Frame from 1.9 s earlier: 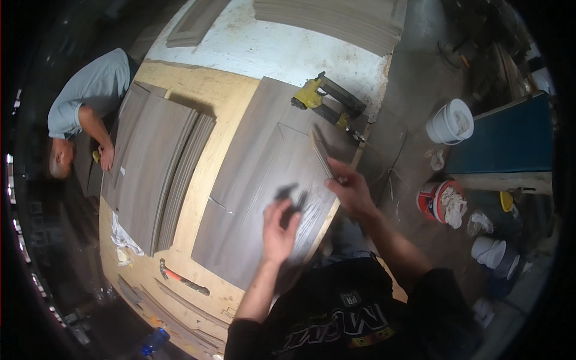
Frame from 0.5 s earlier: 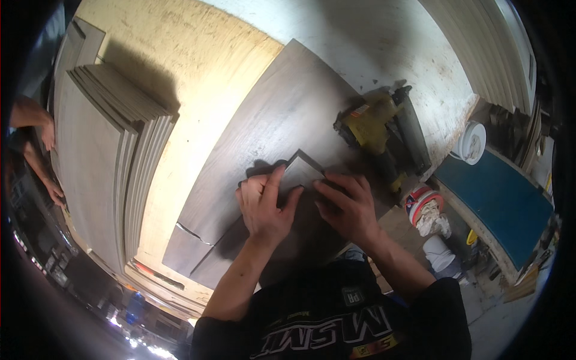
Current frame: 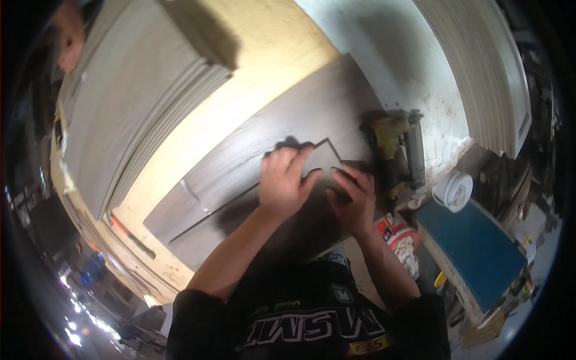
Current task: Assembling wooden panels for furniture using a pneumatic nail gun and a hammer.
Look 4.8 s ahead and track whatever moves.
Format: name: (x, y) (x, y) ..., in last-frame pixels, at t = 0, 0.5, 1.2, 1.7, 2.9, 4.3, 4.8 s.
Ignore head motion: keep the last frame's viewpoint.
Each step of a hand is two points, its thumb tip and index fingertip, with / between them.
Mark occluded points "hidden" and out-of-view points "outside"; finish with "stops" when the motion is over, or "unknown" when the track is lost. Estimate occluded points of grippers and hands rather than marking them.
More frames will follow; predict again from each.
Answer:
grey wood-grain door panel: (256, 220) (256, 220) (256, 220) (256, 220) (256, 220) (256, 220) (295, 241)
short mitred wooden trim strip: (340, 171) hidden hidden hidden (357, 201) (357, 201) (361, 240)
long mitred wooden trim strip: (138, 265) (138, 265) (151, 277) (264, 324) (310, 258) (315, 252) (332, 271)
left hand: (316, 173)/(310, 148) (218, 228)/(201, 220) (186, 288)/(183, 281) (227, 313)/(230, 302) (283, 261)/(270, 250) (276, 258)/(263, 245) (287, 276)/(279, 262)
right hand: (332, 194)/(334, 174) (366, 190)/(374, 174) (204, 293)/(194, 281) (250, 317)/(249, 292) (322, 241)/(317, 230) (346, 207)/(356, 183) (365, 235)/(371, 225)

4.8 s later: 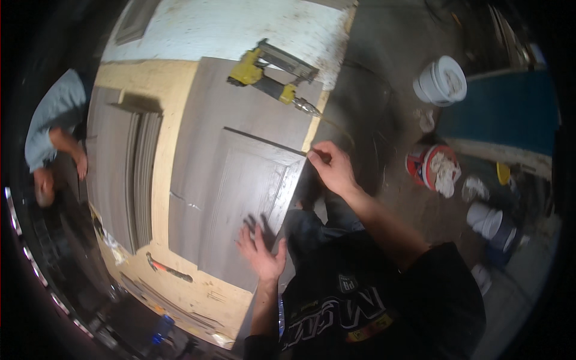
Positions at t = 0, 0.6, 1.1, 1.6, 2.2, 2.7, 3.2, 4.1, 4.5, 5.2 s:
yellow pneumatic nail gun: (273, 76) (273, 76) (273, 76) (279, 76) (356, 183) (337, 186) (293, 67) (277, 71) (277, 71) (281, 67)
short mitred wooden trim strip: (264, 146) (280, 142) (276, 140) (282, 143) (279, 149) (281, 147) (280, 145) (288, 139) (287, 139) (290, 145)
long mitred wooden trim strip: (285, 198) (286, 206) (284, 204) (286, 211) (287, 212) (290, 206) (289, 206) (290, 200) (290, 199) (293, 207)
left hand: (283, 240)/(258, 224) (296, 181)/(290, 150) (293, 185)/(289, 153) (292, 184)/(291, 151) (290, 176)/(289, 150) (288, 177)/(286, 149) (300, 177)/(298, 149) (289, 168)/(286, 157) (286, 167)/(285, 155) (295, 178)/(294, 151)
right hand: (308, 154)/(314, 144) (299, 176)/(303, 177) (313, 142)/(314, 140) (259, 92)/(245, 72) (371, 194)/(357, 161) (338, 204)/(335, 168) (276, 82)/(266, 55) (298, 177)/(303, 169) (299, 175)/(305, 167) (280, 75)/(264, 64)

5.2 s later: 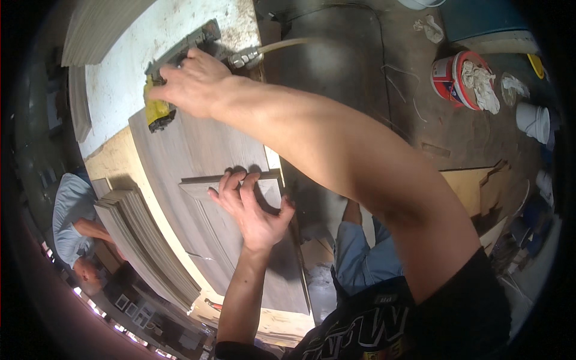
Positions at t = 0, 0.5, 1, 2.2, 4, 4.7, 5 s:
yellow pneumatic nail gun: (180, 83) (354, 150) (341, 203) (367, 193) (326, 212) (320, 212) (319, 213)
grey wood-grain door panel: (239, 239) (239, 239) (239, 239) (242, 242) (250, 270) stops
short mitred wooden trim strip: (229, 184) (224, 189) (238, 191) (225, 187) (301, 253) stops
long mitred wooden trim strip: (290, 243) (291, 246) (300, 241) (290, 241) (226, 247) stops
left hand: (283, 199)/(257, 172) (275, 202)/(251, 178) (289, 205)/(257, 186) (275, 201)/(250, 178) (289, 230)/(261, 225) stops
right hand: (182, 93)/(158, 97) (356, 191)/(342, 112) (345, 231)/(326, 189) (367, 220)/(360, 163) (344, 233)/(312, 205) (343, 235)/(308, 206) (343, 234)/(307, 205)

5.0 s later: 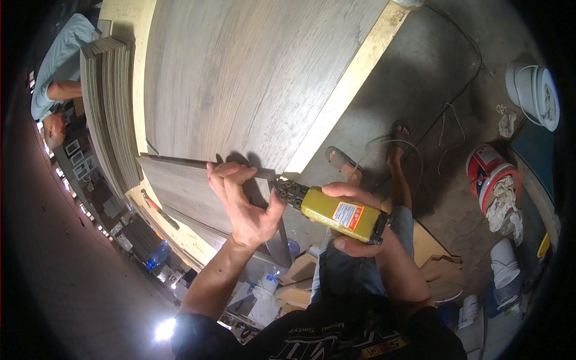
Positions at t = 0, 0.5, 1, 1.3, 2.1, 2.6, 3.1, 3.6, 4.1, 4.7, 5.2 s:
yellow pneumatic nail gun: (335, 212) (333, 216) (336, 220) (420, 232) outside stops
grey wood-grain door panel: (207, 202) (206, 202) (206, 203) (200, 202) (219, 181) (271, 178) (252, 154) (234, 155) (253, 147) (236, 147) (236, 147)
short mitred wooden trim strip: (275, 227) (276, 228) (276, 229) (272, 234) (291, 231) (310, 289) (250, 240) (216, 231) (219, 211) (181, 227) (181, 227)
long mitred wooden trim strip: (200, 166) (198, 167) (198, 168) (195, 163) (208, 136) (306, 130) (293, 146) (281, 170) (295, 164) (287, 169) (287, 169)
short mitred wooden trim strip: hidden hidden hidden hidden (194, 257) (194, 257) (194, 257) (194, 257) (194, 257) (199, 252) (174, 238)
left hand: (285, 191)/(253, 169) (282, 191)/(251, 170) (279, 191)/(254, 170) (284, 177)/(260, 160) (299, 230)/(287, 222) (295, 262)/(285, 244) (212, 233)/(222, 227) (231, 228)/(229, 224) (211, 205)/(207, 203) (219, 258)/(216, 258) (212, 254)/(209, 248)
right hand: (336, 246)/(324, 189) (332, 247)/(322, 193) (334, 250)/(328, 195) (396, 260)/(416, 188) (283, 157)/(280, 135) (334, 233)/(332, 217) (290, 231)/(294, 211) (244, 39)/(244, 8) (337, 20)/outside (315, 136)/(306, 110) (206, 247)/(197, 231)

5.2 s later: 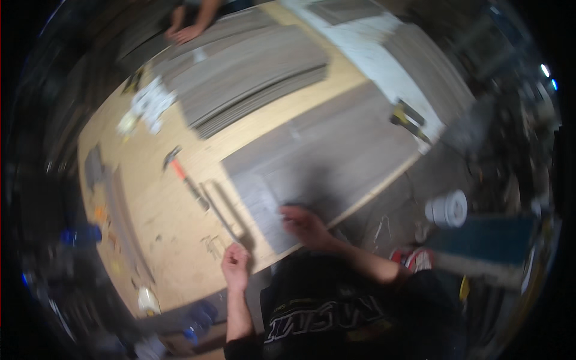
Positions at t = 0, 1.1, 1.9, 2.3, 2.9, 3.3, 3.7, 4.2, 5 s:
yellow pneumatic nail gun: (409, 121) (409, 121) (409, 121) (409, 121) (409, 121) (409, 121) (409, 121) (406, 120) (403, 212)
grey wood-grain door panel: (320, 175) (320, 175) (320, 175) (320, 175) (336, 170) (347, 159) stops
long mitred wooden trim strip: (340, 200) (340, 200) hidden hidden (363, 196) (372, 191) stops
short mitred wooden trim strip: (220, 212) (385, 132) (386, 127) (385, 133) (384, 151) (393, 150) (392, 148) (390, 150) (387, 149)
left hand: (244, 251)/(240, 245) (365, 120)/(360, 118) (366, 121)/(362, 118) (367, 119)/(359, 115) (370, 125)/(362, 120) (383, 181)/(396, 167) (380, 181)/(394, 167) (380, 183)/(396, 166) (380, 177)/(392, 164)
right hand: (287, 227)/(283, 210) (383, 149)/(383, 133) (381, 143)/(383, 131) (386, 139)/(390, 129) (391, 178)/(388, 189) (392, 179)/(387, 187) (393, 179)/(389, 187) (402, 119)/(401, 108) (402, 219)/(403, 201)

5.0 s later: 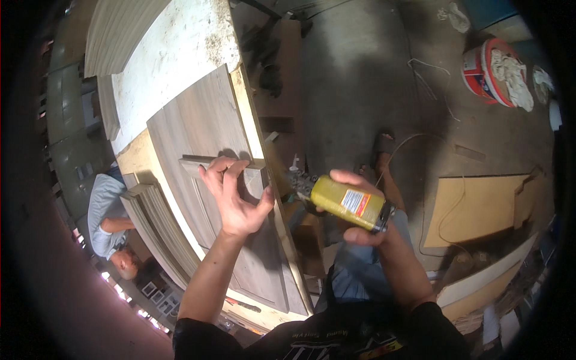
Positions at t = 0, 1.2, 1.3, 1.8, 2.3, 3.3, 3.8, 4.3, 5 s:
yellow pneumatic nail gun: (347, 202) (321, 202) (322, 203) (321, 199) (397, 194) (373, 189) (334, 208) (329, 207) (393, 159)
grey wood-grain door panel: (236, 229) (236, 229) (236, 229) (236, 229) (248, 239) (240, 257) (243, 260) stops
short mitred wooden trim strip: hidden hidden hidden hidden hidden (200, 266) hidden hidden (184, 279)
long mitred wooden trim strip: (277, 238) (277, 238) (277, 238) (277, 238) (256, 236) (216, 230) (221, 226) (221, 224) (212, 239)
short mitred wooden trim strip: (221, 166) (219, 166) (219, 166) (220, 165) (261, 192) (290, 242) (295, 244) (294, 243) (299, 250)
left hand: (269, 192)/(247, 164) (269, 195)/(244, 167) (270, 194)/(244, 166) (268, 195)/(244, 166) (317, 241)/(312, 217) (281, 219)/(254, 206) (291, 225)/(260, 213) (293, 221)/(258, 214) (289, 215)/(263, 206)
right hand: (346, 237)/(330, 176) (319, 230)/(304, 180) (320, 231)/(304, 182) (321, 231)/(303, 180) (395, 235)/(391, 171) (386, 224)/(354, 175) (348, 235)/(312, 198) (346, 233)/(308, 200) (403, 206)/(363, 133)

